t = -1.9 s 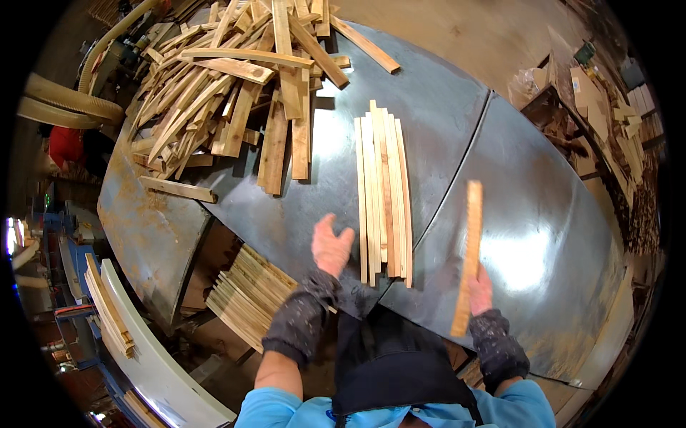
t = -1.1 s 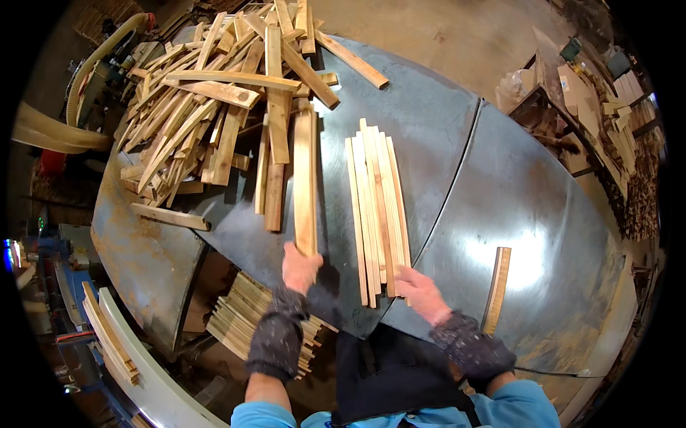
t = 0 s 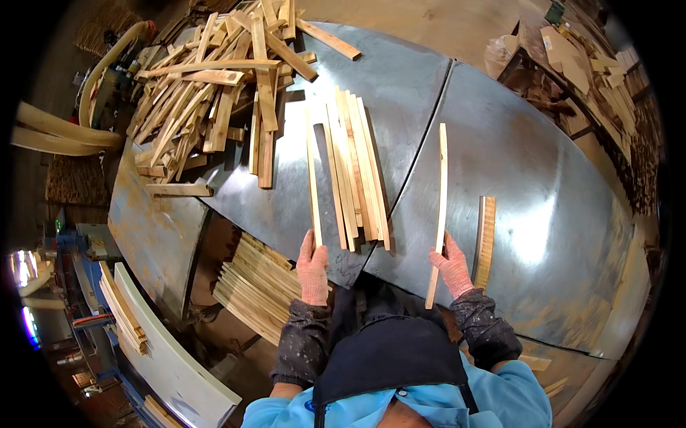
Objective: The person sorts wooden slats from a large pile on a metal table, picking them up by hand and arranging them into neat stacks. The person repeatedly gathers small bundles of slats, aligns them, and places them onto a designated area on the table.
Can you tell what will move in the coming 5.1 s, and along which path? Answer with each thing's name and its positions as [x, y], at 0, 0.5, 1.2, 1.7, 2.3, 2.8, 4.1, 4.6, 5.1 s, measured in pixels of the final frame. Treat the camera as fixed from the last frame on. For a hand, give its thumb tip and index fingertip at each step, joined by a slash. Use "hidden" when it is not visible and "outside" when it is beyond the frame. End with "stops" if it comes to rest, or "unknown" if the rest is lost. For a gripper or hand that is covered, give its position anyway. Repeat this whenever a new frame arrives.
orange-grained wooden slat: [486, 242] [486, 242] [481, 239] [491, 235] [515, 250] [516, 254] [506, 254] stops
small bundle of wooden slats: [441, 212] [449, 211] [465, 222] [484, 234] [508, 247] [506, 251] [481, 257] stops
pair of wooden slats: [262, 144] [262, 144] [262, 144] [262, 144] [262, 144] [266, 99] [313, 204] [324, 195] [325, 171]
left hand: [323, 246]/[313, 233] [415, 271]/[395, 243] [430, 289]/[419, 255] [453, 305]/[451, 273] [340, 212]/[334, 206] [284, 123]/[258, 112] [332, 255]/[339, 242] [289, 220]/[279, 210] [257, 170]/[254, 169]
right hand: [432, 253]/[441, 231] [434, 234]/[429, 222] [465, 279]/[486, 266] [474, 264]/[476, 259] [488, 290]/[508, 285] [492, 280]/[514, 270] [334, 248]/[341, 232] [325, 234]/[340, 214] [319, 221]/[340, 191]

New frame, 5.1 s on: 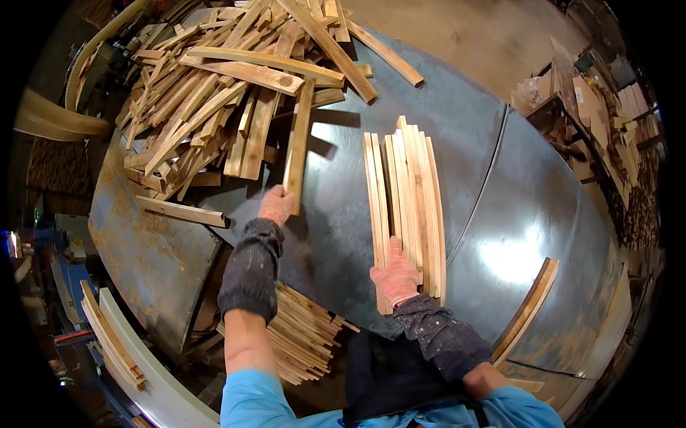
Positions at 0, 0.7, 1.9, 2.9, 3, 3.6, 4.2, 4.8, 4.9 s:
narrow wooden slat: [298, 144] [374, 207] [378, 204] hidden hidden hidden hidden hidden hidden
thick wooden slat: [252, 74] [252, 74] [271, 81] [256, 206] [258, 210] [286, 213] [370, 221] [370, 236] [370, 236]
long curved wooden slat: [270, 60] [270, 60] [270, 60] [270, 60] [283, 59] [301, 88] [378, 205] stops
left hand: [293, 197]/[286, 192] [384, 292]/[370, 262] [331, 107]/[305, 106] [267, 243]/[290, 231] [270, 248]/[292, 235] [299, 246]/[310, 232] [382, 265]/[358, 241] [322, 181]/[303, 161] [327, 195]/[314, 175]
right hand: [373, 271]/[397, 239] [384, 265]/[402, 237] [375, 264]/[376, 241] [352, 115]/[358, 89] [353, 112]/[359, 88] [351, 126]/[348, 123] [373, 310]/[373, 291] [392, 301]/[394, 288] [400, 292]/[402, 278]

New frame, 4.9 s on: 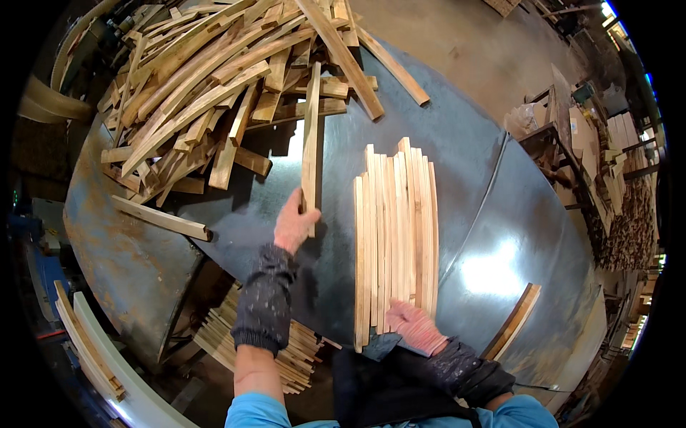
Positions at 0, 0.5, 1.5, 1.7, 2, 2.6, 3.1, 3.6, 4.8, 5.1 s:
stack of pale wooden slats: [399, 238] [399, 238] [396, 290] [392, 325] [359, 402] hidden hidden outside outside outside
knotty wooden slat: [311, 148] [349, 255] hidden hidden hidden hidden hidden hidden hidden hidden
left hand: [316, 215]/[302, 191] [349, 296]/[340, 278] [371, 297]/[345, 273] [366, 339]/[336, 313] [346, 421]/[302, 408] unknown
right hand: [390, 319]/[391, 303] [434, 244]/[440, 235] [411, 260]/[423, 255] [404, 291]/[415, 277] [375, 362]/[380, 331] unknown

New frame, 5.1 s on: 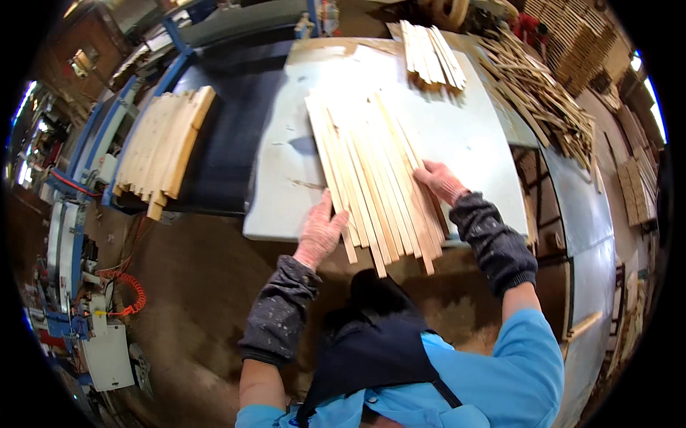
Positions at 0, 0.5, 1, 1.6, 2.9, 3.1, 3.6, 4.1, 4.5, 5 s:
stack of pale wooden slats: [375, 180] [302, 157] [226, 150] [221, 153] hidden hidden hidden hidden hidden hidden
left hand: [344, 213]/[326, 189] [269, 180]/[257, 164] [204, 169]/[186, 161] [204, 162]/[190, 153] [427, 336]/[426, 336] [453, 318]/[451, 319] [531, 304]/[526, 304] [549, 309]/[540, 309] [561, 316]/[552, 316] [569, 288]/[562, 289]
right hand: [415, 170]/[414, 167] [332, 161]/[340, 149] [234, 156]/[254, 148] [246, 154]/[260, 153] [399, 371]/[393, 372] [409, 363]/[402, 362] [482, 361]/[477, 362] [559, 337]/[551, 345] [571, 336]/[564, 344] [578, 327]/[579, 337]

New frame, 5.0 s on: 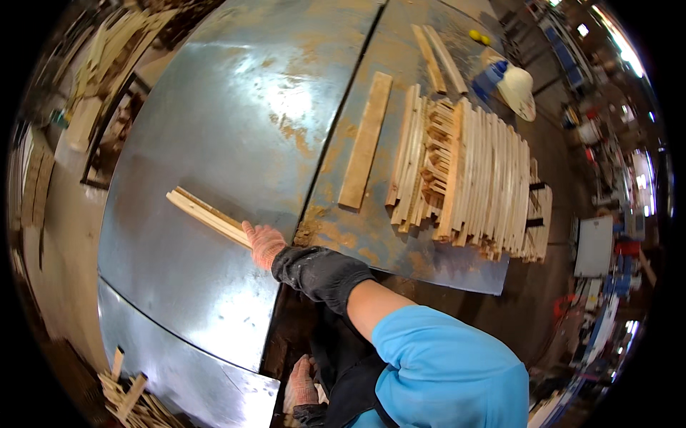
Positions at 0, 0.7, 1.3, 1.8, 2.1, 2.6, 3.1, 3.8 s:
small bundle of wooden slats: [212, 217] [451, 127] hidden hidden hidden hidden hidden hidden
left hand: [304, 359]/[308, 354] [307, 306]/[310, 307] [337, 307]/[337, 302] [349, 305]/[347, 296] [326, 324]/[326, 318] [248, 407]/[250, 400] outside outside
right hand: [256, 251]/[250, 222] [428, 173]/[447, 157] [425, 174]/[436, 151] [445, 154]/[451, 138] [428, 143]/[433, 124] [292, 266]/[293, 262] [225, 365]/[231, 361] [220, 361]/[233, 358]

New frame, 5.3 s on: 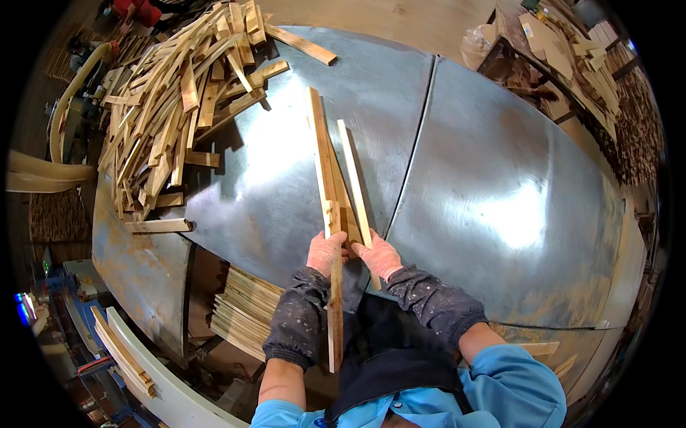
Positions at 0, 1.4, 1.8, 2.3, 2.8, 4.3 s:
handful of wooden slats: [339, 193] [325, 196] [337, 225] [342, 229] [339, 223] [356, 188]
flat wooden slat: hidden [223, 113] [223, 113] [223, 113] [223, 113] [243, 143]
left hand: [344, 232]/[342, 233] [340, 231]/[332, 224] [353, 271]/[348, 258] [353, 269]/[351, 262] [341, 253]/[342, 250] [284, 175]/[277, 166]
right hand: [357, 243]/[366, 231] [351, 271]/[357, 229] [372, 285]/[364, 250] [371, 279]/[365, 258] [371, 263]/[373, 248] [357, 227]/[375, 197]

